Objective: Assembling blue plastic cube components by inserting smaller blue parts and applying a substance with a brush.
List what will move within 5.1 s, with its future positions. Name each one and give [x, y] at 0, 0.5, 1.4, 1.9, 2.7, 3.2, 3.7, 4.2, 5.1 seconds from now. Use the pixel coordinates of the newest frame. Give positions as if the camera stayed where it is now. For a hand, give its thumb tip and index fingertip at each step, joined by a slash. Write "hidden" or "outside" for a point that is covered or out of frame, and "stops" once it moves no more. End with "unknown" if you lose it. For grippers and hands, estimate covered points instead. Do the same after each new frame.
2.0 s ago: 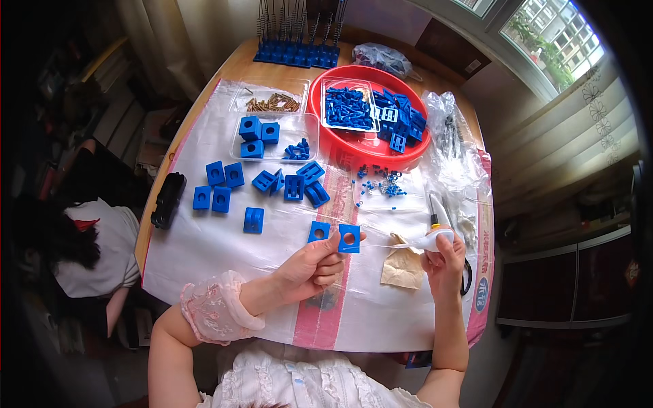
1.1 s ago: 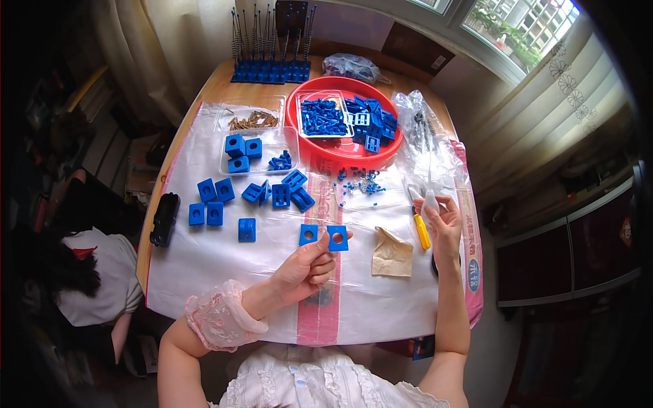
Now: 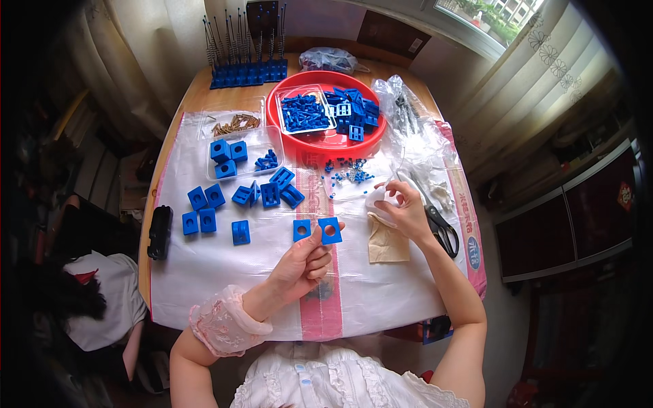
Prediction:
blue square plate with round hole: [330, 231] [329, 229] [323, 223] [335, 218] [337, 251] [338, 248] [342, 252] [363, 230] [342, 232]
blue slotted block housing: [241, 233] [241, 233] [241, 233] [241, 233] [241, 233] [241, 233] [241, 233] [242, 231] [314, 230]
left hand: [317, 226]/[341, 228] [316, 225]/[340, 226] [302, 219]/[325, 225] [308, 214]/[327, 229] [334, 247]/[346, 244] [329, 245]/[352, 245] [332, 245]/[358, 251] [238, 224]/[224, 230] [301, 221]/[321, 217]
right hand: [378, 205]/[381, 193] [386, 204]/[392, 180] [326, 242]/[313, 203] [334, 239]/[326, 197] [359, 250]/[342, 225] [347, 263]/[340, 232] [350, 267]/[347, 240] [367, 243]/[371, 219] [348, 246]/[345, 216]

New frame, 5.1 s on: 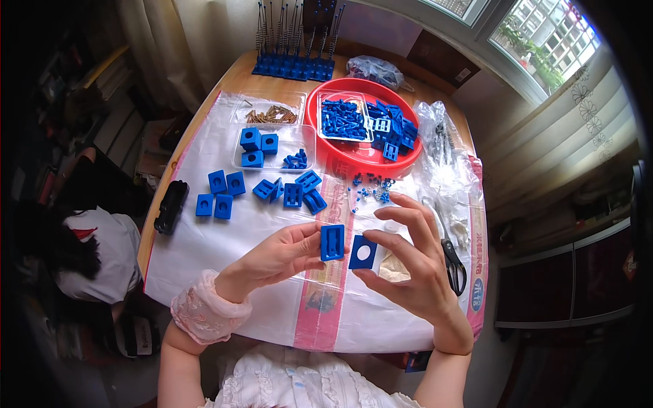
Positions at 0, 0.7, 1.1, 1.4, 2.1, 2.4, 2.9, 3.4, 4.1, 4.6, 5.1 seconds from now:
blue square plate with round hole: [363, 253] [347, 251] [345, 247] [342, 248] stops
left hand: [323, 232]/[343, 231] [327, 240]/[346, 247] stops
right hand: [365, 269]/[371, 238] [351, 264]/[352, 237] [348, 260]/[352, 233] [345, 263]/[345, 235] stops

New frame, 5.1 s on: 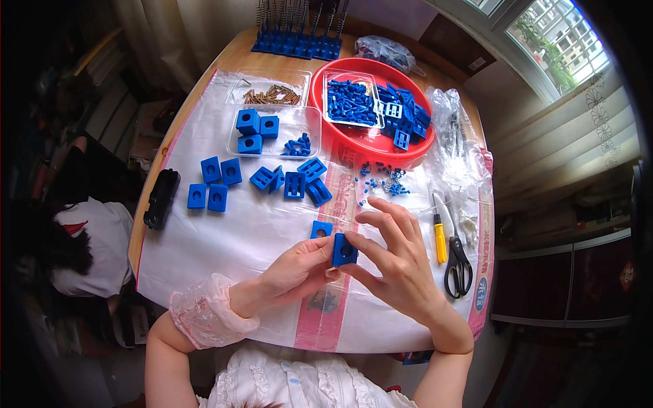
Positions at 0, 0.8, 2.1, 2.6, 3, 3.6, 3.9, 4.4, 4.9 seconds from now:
left hand: [333, 239]/[353, 244] [332, 240]/[352, 244] [333, 240]/[352, 244] [332, 240]/[352, 243] [333, 240]/[352, 241] [331, 241]/[351, 238] [332, 242]/[350, 232] [338, 254]/[352, 242] [335, 252]/[352, 241]

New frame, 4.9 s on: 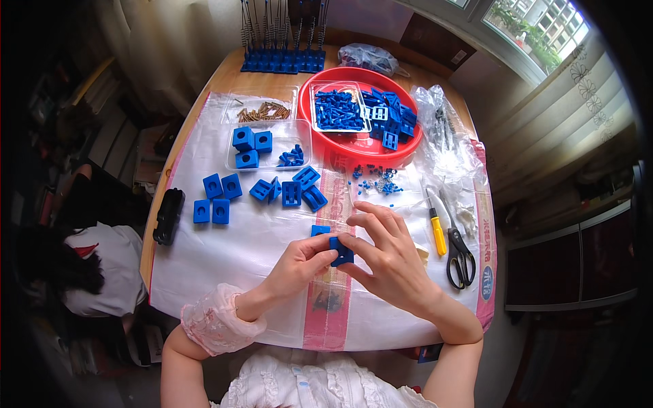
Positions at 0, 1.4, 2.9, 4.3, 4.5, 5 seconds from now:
blue square plate with round hole: [343, 252] [351, 262] [355, 268] stops
blue slotted block housing: [337, 251] [351, 257] [356, 263] stops
left hand: [334, 252]/[349, 241] [346, 266]/[359, 250] [351, 271]/[366, 252] [351, 271]/[367, 253] stops
right hand: [350, 266]/[345, 239] [360, 262]/[351, 251] [361, 265]/[357, 260] stops

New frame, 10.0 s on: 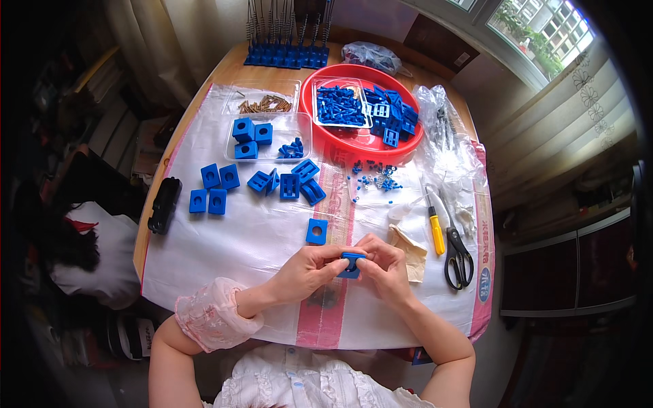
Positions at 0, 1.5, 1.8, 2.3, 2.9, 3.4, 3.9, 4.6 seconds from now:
right hand: [357, 262]/[354, 257] [346, 273]/[350, 252] [346, 273]/[351, 251] [360, 258]/[352, 251] [357, 261]/[352, 253] stops

